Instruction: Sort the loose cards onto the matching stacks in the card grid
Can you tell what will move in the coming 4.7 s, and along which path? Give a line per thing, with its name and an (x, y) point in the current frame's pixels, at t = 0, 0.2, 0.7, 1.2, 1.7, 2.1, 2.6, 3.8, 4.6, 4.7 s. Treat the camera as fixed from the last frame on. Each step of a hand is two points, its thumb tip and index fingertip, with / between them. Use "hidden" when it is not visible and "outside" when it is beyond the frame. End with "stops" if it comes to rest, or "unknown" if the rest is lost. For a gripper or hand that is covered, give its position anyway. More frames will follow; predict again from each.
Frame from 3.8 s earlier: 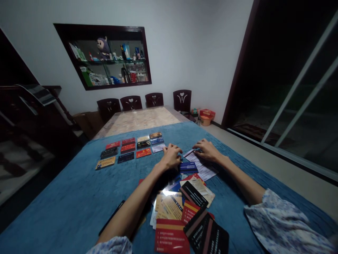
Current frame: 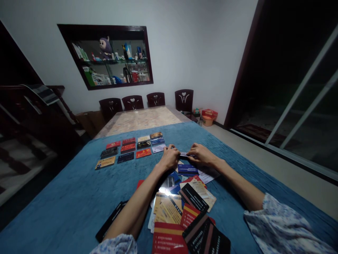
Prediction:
pale lavender card: (184, 155) (184, 155) (185, 154) (184, 153) (182, 153) (181, 152) (182, 151) (165, 146) (159, 148) (159, 148)
left hand: (178, 157)/(181, 158) (177, 157)/(180, 158) (177, 154)/(181, 155) (176, 155)/(181, 151) (175, 157)/(180, 150) (175, 155)/(178, 149) (176, 157)/(177, 151) (160, 152)/(160, 149) (154, 154)/(154, 151) (154, 154)/(154, 151)
right hand: (189, 157)/(186, 158) (189, 154)/(189, 157) (191, 150)/(188, 151) (191, 151)/(187, 149) (191, 154)/(186, 147) (189, 154)/(185, 145) (189, 155)/(186, 146) (173, 150)/(172, 147) (166, 151)/(164, 147) (166, 151)/(164, 147)

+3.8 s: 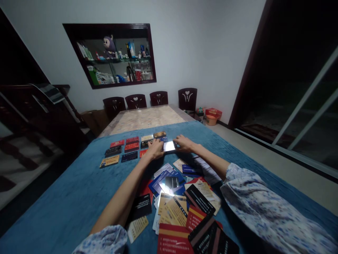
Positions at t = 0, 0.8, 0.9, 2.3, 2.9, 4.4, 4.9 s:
pale lavender card: (169, 146) (163, 147) (162, 147) (162, 150) stops
left hand: (164, 152)/(164, 148) (157, 153)/(158, 150) (157, 153)/(158, 150) (158, 154)/(160, 151) (177, 163)/(180, 158) (183, 174)/(185, 175) (182, 170)/(185, 173)
right hand: (176, 150)/(175, 147) (170, 151)/(168, 146) (170, 151)/(167, 147) (182, 148)/(178, 147) (195, 158)/(193, 160) (195, 171)/(190, 168) (197, 171)/(190, 168)

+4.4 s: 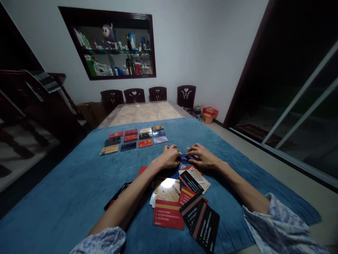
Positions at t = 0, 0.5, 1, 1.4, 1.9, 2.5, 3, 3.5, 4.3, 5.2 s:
dark blue card with white text: (185, 158) (186, 156) (183, 154) (183, 152) (183, 151) (181, 150) (179, 148) (178, 145) (167, 138) (160, 132)
left hand: (178, 162)/(180, 163) (177, 159)/(180, 162) (175, 153)/(179, 156) (174, 152)/(181, 149) (173, 152)/(177, 150) (171, 151)/(175, 147) (172, 154)/(174, 146) (170, 151)/(172, 144) (163, 146)/(162, 139) (155, 137)/(156, 132)
right hand: (189, 160)/(185, 158) (190, 160)/(184, 157) (191, 153)/(185, 152) (191, 152)/(186, 147) (191, 151)/(186, 147) (189, 153)/(184, 145) (186, 153)/(183, 143) (184, 150)/(181, 140) (174, 143)/(171, 137) (165, 136)/(163, 131)

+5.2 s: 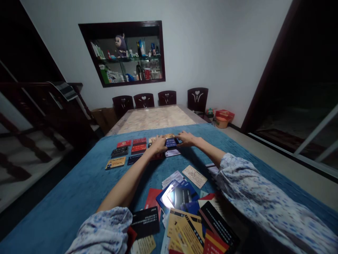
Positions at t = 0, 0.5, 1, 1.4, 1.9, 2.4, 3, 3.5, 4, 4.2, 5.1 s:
beige card: (194, 176) (194, 176) (194, 176) (194, 176) (194, 176) (194, 176) (194, 176) (194, 176) (191, 170) (190, 167) (188, 161)
left hand: (166, 148)/(167, 142) (164, 148)/(167, 142) (164, 148)/(166, 144) (165, 148)/(167, 143) (164, 147)/(166, 142) (168, 150)/(171, 147) (181, 165)/(187, 162) (187, 177)/(195, 176) (185, 174)/(188, 173) (185, 173)/(186, 170) (178, 163)/(181, 166)
right hand: (177, 146)/(175, 140) (176, 146)/(172, 141) (175, 146)/(172, 142) (176, 146)/(171, 143) (176, 146)/(172, 141) (187, 147)/(182, 148) (198, 161)/(194, 163) (197, 168)/(196, 168) (195, 172)/(194, 170) (195, 176)/(192, 169) (198, 161)/(193, 162)

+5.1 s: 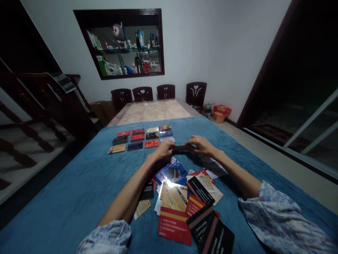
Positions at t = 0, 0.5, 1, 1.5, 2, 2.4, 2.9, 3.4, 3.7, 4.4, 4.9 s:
beige card: (181, 148) (181, 148) (180, 147) (180, 147) (179, 147) (174, 145) (164, 141) (156, 136) (153, 132) stops
left hand: (172, 149)/(175, 152) (172, 149)/(179, 145) (172, 150)/(177, 147) (174, 151)/(176, 148) (173, 153)/(174, 148) (167, 151)/(168, 148) (157, 146)/(159, 144) (150, 141)/(152, 139) (148, 138)/(149, 136) (147, 134)/(148, 134) (147, 134)/(149, 134)
right hand: (189, 147)/(185, 149) (189, 147)/(183, 143) (189, 150)/(183, 143) (188, 151)/(184, 145) (186, 152)/(183, 145) (181, 151)/(180, 146) (172, 145)/(171, 142) (163, 139)/(162, 137) (160, 136)/(159, 134) (157, 131)/(157, 131) (157, 131)/(158, 131)

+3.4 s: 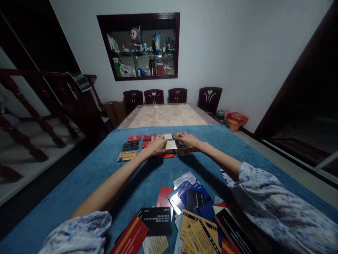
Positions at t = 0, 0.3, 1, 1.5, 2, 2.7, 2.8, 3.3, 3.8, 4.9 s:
beige card: (171, 145) (167, 140) (165, 136) stops
left hand: (164, 150)/(166, 147) (161, 146)/(163, 144) (160, 140)/(161, 140) (159, 140)/(161, 140) (159, 140)/(161, 141) (160, 140)/(162, 140) (160, 139)/(162, 140) (160, 145)/(165, 143) (168, 157)/(173, 155) (191, 197)/(204, 189)
right hand: (179, 149)/(177, 145) (175, 145)/(174, 142) (171, 138)/(171, 137) (171, 138)/(171, 138) (171, 138)/(171, 138) (171, 139)/(169, 138) (170, 139)/(169, 137) (174, 140)/(170, 139) (180, 149)/(177, 150) (208, 186)/(205, 186)

